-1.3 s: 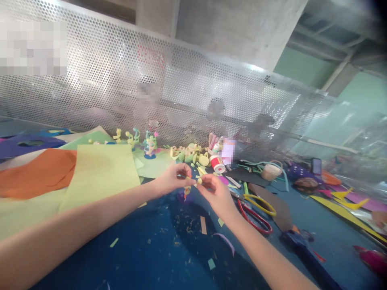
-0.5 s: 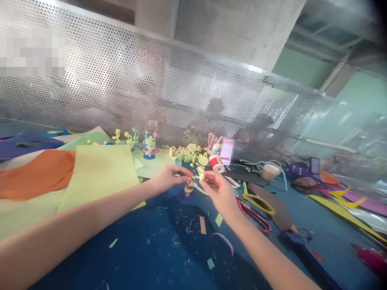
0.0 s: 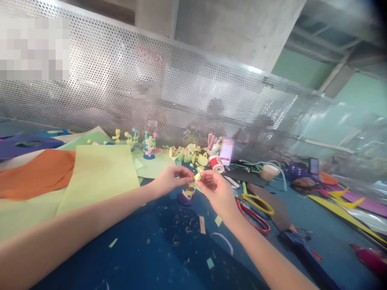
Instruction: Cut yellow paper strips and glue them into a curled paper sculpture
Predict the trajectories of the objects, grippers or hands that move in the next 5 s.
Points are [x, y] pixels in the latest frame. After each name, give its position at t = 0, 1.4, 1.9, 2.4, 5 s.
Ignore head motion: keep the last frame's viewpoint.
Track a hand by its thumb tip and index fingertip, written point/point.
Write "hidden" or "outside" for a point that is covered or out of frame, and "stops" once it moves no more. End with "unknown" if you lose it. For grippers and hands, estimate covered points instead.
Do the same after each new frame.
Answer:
small yellow paper topper: [197, 176] [203, 207] stops
blue hot glue gun: [299, 246] [299, 246] [300, 242] [254, 196] hidden
right hand: [198, 181]/[200, 177] [227, 207]/[224, 202] [297, 248]/[311, 260] [241, 203]/[237, 208] unknown

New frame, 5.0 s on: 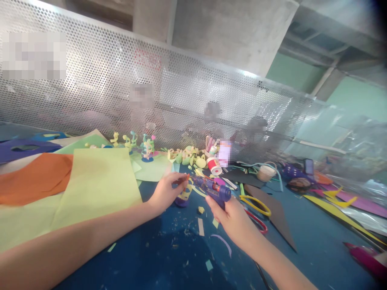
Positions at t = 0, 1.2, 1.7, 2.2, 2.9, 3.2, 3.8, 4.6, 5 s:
small yellow paper topper: [201, 209] [201, 209] [201, 209] [201, 209] [194, 178] [191, 176] [190, 176] [189, 178] [186, 173]
blue hot glue gun: hidden hidden hidden [289, 227] [295, 236] stops

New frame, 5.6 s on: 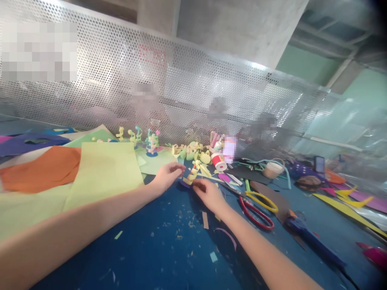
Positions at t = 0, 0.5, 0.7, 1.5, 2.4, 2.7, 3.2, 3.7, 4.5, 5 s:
yellow spiral paper sculpture with purple base: [192, 175] [192, 176] [189, 175] [192, 178] [186, 180] [185, 180] [188, 179] [188, 180] [183, 169] [186, 171]
left hand: [183, 171]/[186, 170] [187, 185]/[189, 176] [187, 188]/[189, 174] [176, 172]/[181, 169] [178, 168]/[185, 173] [181, 171]/[186, 175] [187, 185]/[193, 175] [187, 192]/[191, 179] [184, 171]/[184, 167] [180, 169]/[189, 166]
right hand: [195, 187]/[191, 184] [196, 188]/[189, 187] [197, 188]/[189, 187] [200, 187]/[196, 187] [192, 191]/[185, 191] [191, 191]/[184, 192] [191, 192]/[184, 191] [191, 192]/[185, 191] [195, 186]/[190, 178] [196, 185]/[194, 184]

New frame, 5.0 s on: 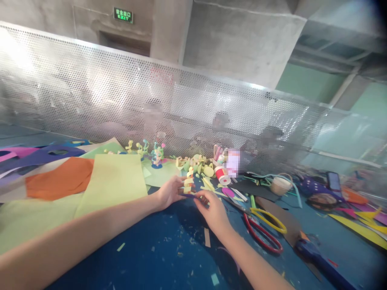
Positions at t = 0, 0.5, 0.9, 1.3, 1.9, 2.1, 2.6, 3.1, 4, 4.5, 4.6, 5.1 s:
yellow spiral paper sculpture with purple base: [189, 184] [190, 180] [194, 178] [194, 179] [197, 177] [197, 177] [194, 177] [196, 179] stops
pastel paper sculpture with blue base: [157, 156] [157, 156] [157, 156] [157, 156] [157, 156] [157, 156] [157, 156] [157, 156] [151, 152] [142, 155] stops
left hand: [183, 182]/[192, 179] [182, 179]/[190, 180] [185, 183]/[191, 186] [188, 185]/[190, 186] [193, 191]/[192, 186] [193, 192]/[192, 186] [192, 191]/[189, 187] [193, 195]/[189, 189] [160, 163]/[156, 160] [163, 158]/[162, 157] [163, 159]/[162, 157] [164, 162]/[162, 159]
right hand: [198, 199]/[196, 198] [200, 196]/[197, 197] [201, 197]/[198, 199] [202, 196]/[199, 194] [203, 194]/[202, 192] [203, 194]/[202, 191] [203, 197]/[203, 191] [201, 196]/[202, 187] [201, 191]/[201, 192] stops

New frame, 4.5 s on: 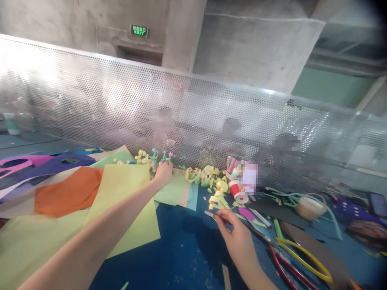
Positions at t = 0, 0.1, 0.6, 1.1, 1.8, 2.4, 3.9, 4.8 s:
yellow spiral paper sculpture with purple base: [215, 199] [214, 199] [213, 200] [212, 200] [212, 203] [221, 221] [218, 206] [222, 208]
green paper tree with pink star and base: [170, 162] [170, 162] [170, 162] [174, 160] [177, 166] [175, 166] [174, 170] [174, 170]
left hand: [173, 170]/[172, 168] [173, 171]/[172, 169] [174, 174]/[172, 170] [175, 170]/[177, 166] [173, 173]/[177, 170] [172, 174]/[176, 171] [172, 177]/[175, 175] [173, 178]/[176, 176]
right hand: [218, 217]/[216, 216] [219, 216]/[216, 216] [218, 217]/[216, 217] [218, 217]/[216, 219] [219, 220]/[217, 217] [220, 218]/[221, 213] [217, 218]/[219, 219] [222, 218]/[227, 224]

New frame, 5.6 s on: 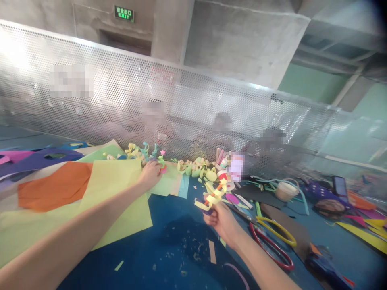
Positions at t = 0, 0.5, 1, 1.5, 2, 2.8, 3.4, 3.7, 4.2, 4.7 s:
yellow spiral paper sculpture with purple base: [212, 198] [212, 198] [200, 195] [196, 192] [191, 192] [189, 189] [199, 204] [197, 202] stops
left hand: [161, 171]/[164, 168] [187, 186]/[192, 186] [196, 203]/[193, 197] [193, 204]/[192, 191] [192, 206]/[194, 198] [191, 201]/[193, 196] [193, 215]/[199, 209] [192, 216]/[198, 210] stops
right hand: [208, 198]/[214, 208] [208, 199]/[210, 205] [205, 198]/[203, 198] [201, 201]/[199, 201] [208, 197]/[201, 197] [205, 200]/[200, 202] [210, 198]/[205, 203] [207, 200]/[203, 205] [202, 203]/[200, 206] [201, 205]/[199, 208]

